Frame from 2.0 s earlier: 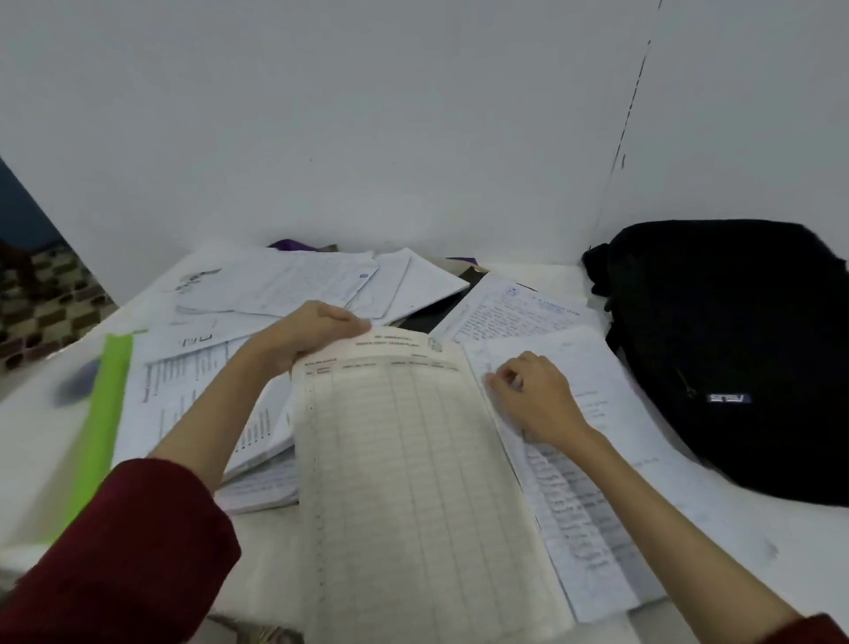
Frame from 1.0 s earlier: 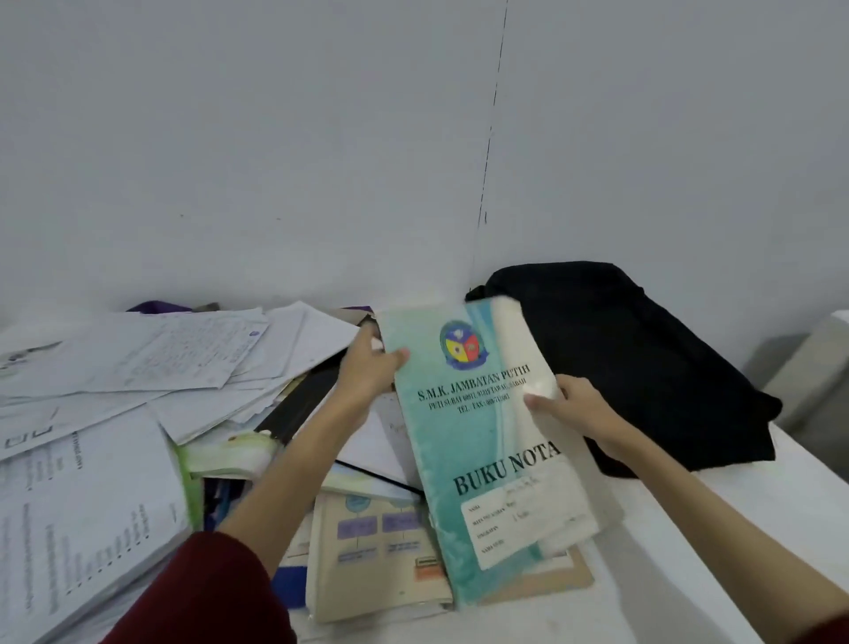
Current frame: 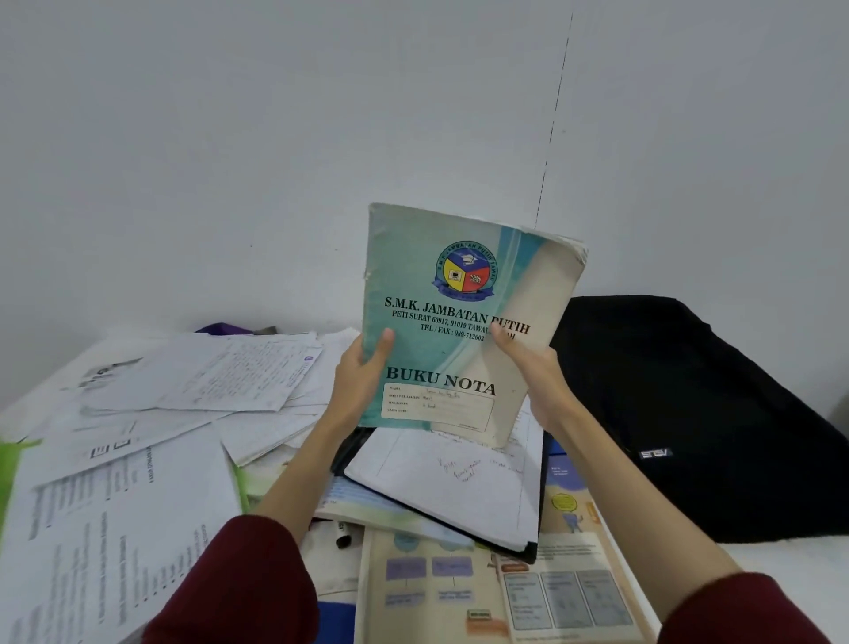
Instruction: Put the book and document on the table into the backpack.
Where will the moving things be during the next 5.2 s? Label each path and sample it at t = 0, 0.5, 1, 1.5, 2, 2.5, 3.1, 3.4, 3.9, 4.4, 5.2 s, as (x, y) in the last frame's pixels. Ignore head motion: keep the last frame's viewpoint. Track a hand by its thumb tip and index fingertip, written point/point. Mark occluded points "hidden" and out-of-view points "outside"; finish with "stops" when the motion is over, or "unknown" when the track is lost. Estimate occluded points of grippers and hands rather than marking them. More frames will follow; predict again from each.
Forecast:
teal BUKU NOTA notebook: (460, 325) (505, 353) (806, 420) outside (824, 387) (769, 399) (740, 401) (723, 391) (679, 379) (673, 382) (689, 387)
black backpack: (696, 412) (696, 412) (696, 412) (720, 415) (738, 417) (782, 414) (756, 411) (753, 411) (739, 409) (716, 404) (705, 414)
left hand: (394, 326)/(399, 331) (440, 346)/(437, 345) (702, 447)/(678, 441) (649, 397)/(645, 418) (631, 259)/(638, 279) (728, 261)/(712, 284) (757, 263)/(749, 264) (774, 264)/(778, 253) (758, 242)/(765, 237) (735, 234)/(743, 234) (734, 252)/(740, 247)
right hand: (489, 326)/(489, 319) (553, 326)/(536, 325) outside/(845, 384) outside outside (705, 431)/(700, 437) (804, 449)/(749, 397) (720, 432)/(685, 398) (696, 412)/(689, 386) (723, 411)/(731, 380) (619, 398)/(604, 384)

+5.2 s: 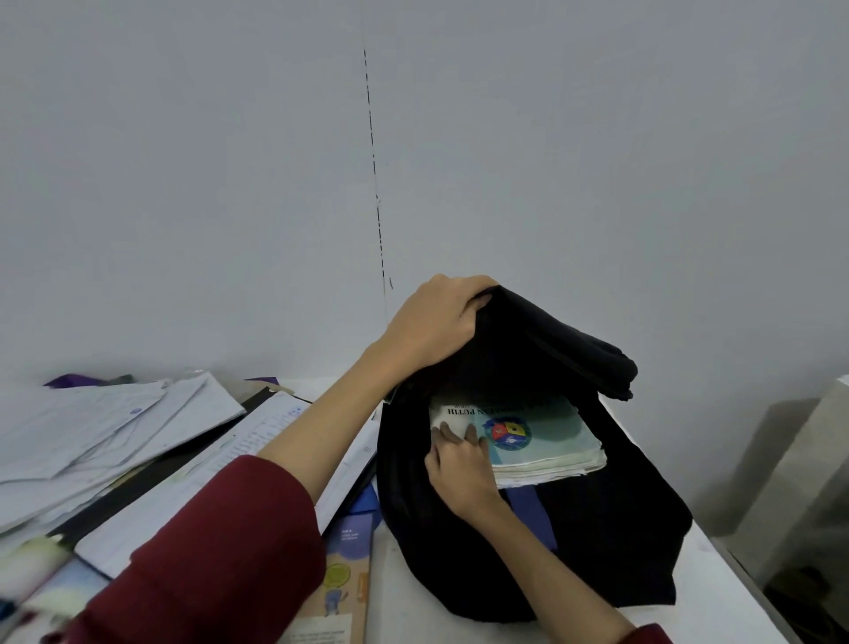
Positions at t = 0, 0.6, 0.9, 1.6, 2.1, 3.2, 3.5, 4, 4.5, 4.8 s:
black backpack: (528, 458) (524, 452) (524, 460) (151, 409) stops
handwritten letterhead papers: hidden hidden hidden (32, 438) (32, 438) (33, 433) (48, 439) (130, 443) (215, 463) (202, 481)
left hand: (478, 288)/(497, 281) (471, 297)/(488, 295) (464, 312)/(480, 309) (169, 472)/(183, 475) outside/(18, 434) (46, 451)/(60, 448) (7, 467)/(46, 443) (16, 411)/(26, 404) (160, 408)/(164, 402) (148, 420)/(119, 440)
right hand: (433, 445)/(436, 427) (515, 499)/(497, 469) (502, 454)/(501, 459) (301, 455)/(311, 470) (80, 466)/(85, 472) (60, 406)/(80, 425) (51, 440)/(82, 427) (173, 385)/(192, 386) (243, 447)/(258, 442) (239, 443)/(252, 441)

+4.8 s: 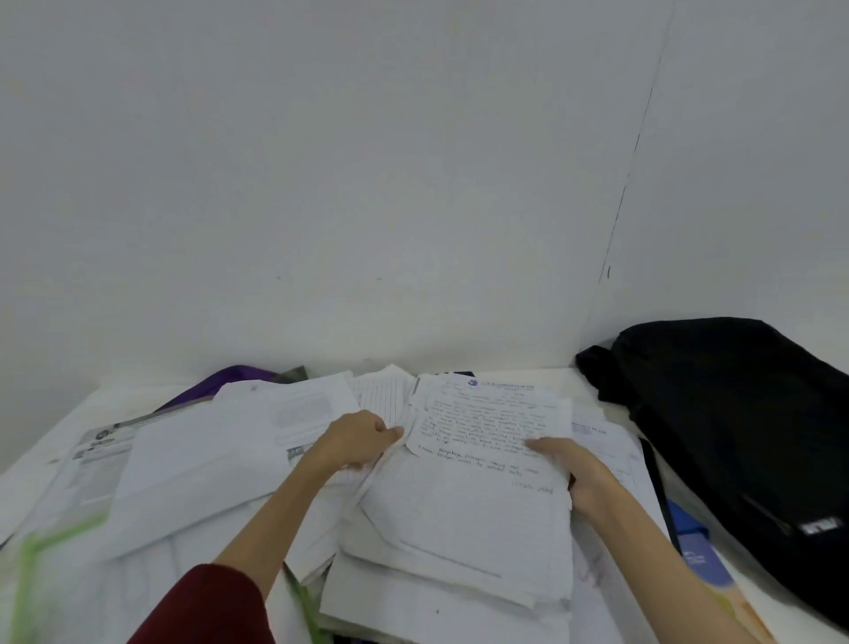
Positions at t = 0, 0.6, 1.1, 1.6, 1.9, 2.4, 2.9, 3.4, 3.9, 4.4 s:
handwritten letterhead papers: (471, 491) (480, 311) (492, 358) (482, 364) (503, 370) (546, 521) (535, 484) stops
left hand: (402, 423)/(379, 447) (415, 310)/(408, 293) (443, 354)/(424, 337) (433, 392)/(424, 376) (437, 369)/(436, 350) (452, 473)/(445, 497) (318, 485)/(302, 446) (303, 506)/(294, 491) (300, 482)/(284, 484) (259, 488)/(274, 476)
right hand: (521, 452)/(518, 448) (533, 284)/(546, 251) (527, 358)/(531, 335) (528, 384)/(534, 367) (569, 375)/(574, 360) (602, 484)/(620, 446) (381, 512)/(340, 466) (337, 495)/(340, 452) (318, 480)/(339, 462) (351, 486)/(348, 481)

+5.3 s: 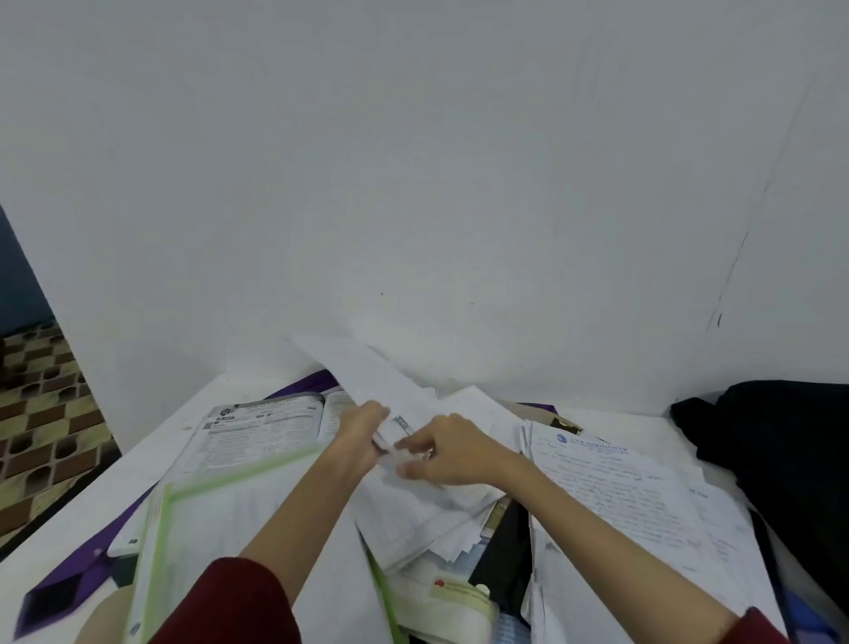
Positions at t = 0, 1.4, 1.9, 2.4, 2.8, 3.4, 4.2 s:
printed papers with a photo: (371, 392) (433, 353) (428, 356) (577, 434) (714, 631) outside outside
blank lined paper stack: (431, 485) (431, 485) (431, 485) (431, 485) (431, 485) (428, 483) (395, 386)
left hand: (395, 409)/(395, 404) (392, 354)/(385, 356) (379, 395)/(383, 386) (484, 412)/(487, 384) (575, 532)/(569, 506) (440, 548)/(423, 509) (306, 391)/(323, 376)
right hand: (398, 465)/(395, 449) (488, 349)/(491, 358) (495, 382)/(496, 372) (638, 415)/(623, 404) (735, 573)/(737, 590) (553, 481)/(553, 459) (503, 454)/(498, 448)

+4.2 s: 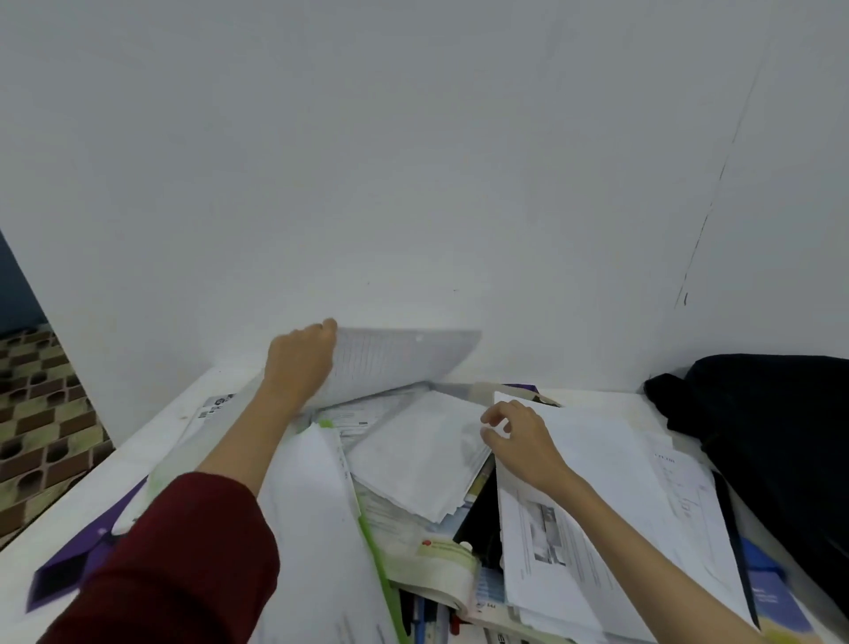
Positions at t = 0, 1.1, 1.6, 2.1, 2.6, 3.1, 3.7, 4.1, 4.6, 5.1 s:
blank lined paper stack: (378, 361) (474, 382) (610, 534) (650, 539) (647, 550) (748, 409) (680, 406) (675, 398) (656, 420) (602, 510)
left hand: (296, 374)/(312, 359) (392, 349)/(404, 344) (525, 474)/(503, 455) (568, 466)/(554, 429) (570, 461)/(527, 462) (637, 350)/(616, 322) (597, 375)/(570, 364) (592, 402)/(563, 389) (577, 417)/(568, 422) (413, 491)/(372, 463)
right hand: (482, 426)/(478, 421) (521, 357)/(512, 331) (633, 501)/(652, 490) (642, 486)/(665, 502) (661, 487)/(677, 493) (741, 368)/(695, 361) (656, 395)/(655, 370) (667, 407)/(671, 375) (660, 373)/(664, 366) (612, 468)/(643, 446)

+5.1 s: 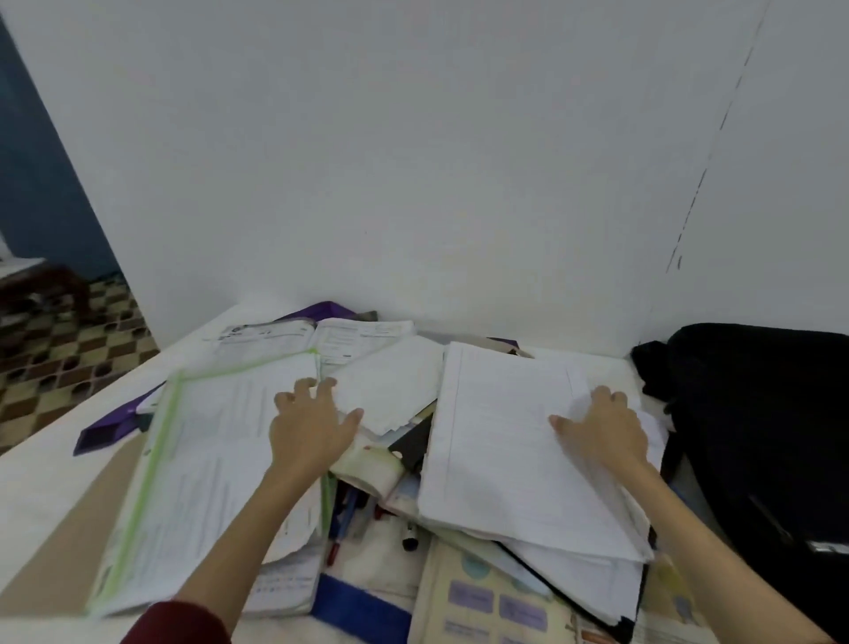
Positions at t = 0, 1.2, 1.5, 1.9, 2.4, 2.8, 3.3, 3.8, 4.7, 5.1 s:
blank lined paper stack: (531, 445) (517, 447) (517, 447) (517, 447) (517, 447) (517, 447) (510, 446) (541, 454) (331, 427) (342, 433)
green folder with clear cover: (212, 471) (185, 448) (221, 425) (246, 410) (264, 422) (239, 414) stops
printed bullet-list documents: (225, 471) (228, 418) (255, 408) (237, 402) (269, 419) (256, 414) (216, 482) stops
left hand: (360, 406)/(332, 381) (219, 332)/(202, 347) (198, 309)/(208, 313) (273, 338)/(275, 344) (166, 373)/(162, 344) (279, 405)/(296, 382) (446, 387)/(443, 375) (500, 388)/(503, 359) (284, 388)/(297, 390) (302, 367)/(308, 376)
right hand: (554, 413)/(594, 399) (333, 367)/(327, 358) (394, 384)/(394, 385) (373, 306)/(359, 347) (370, 363)/(407, 349) (372, 371)/(398, 353) (577, 440)/(610, 451) (578, 417)/(597, 444) (368, 378)/(382, 373) (379, 391)/(389, 388)

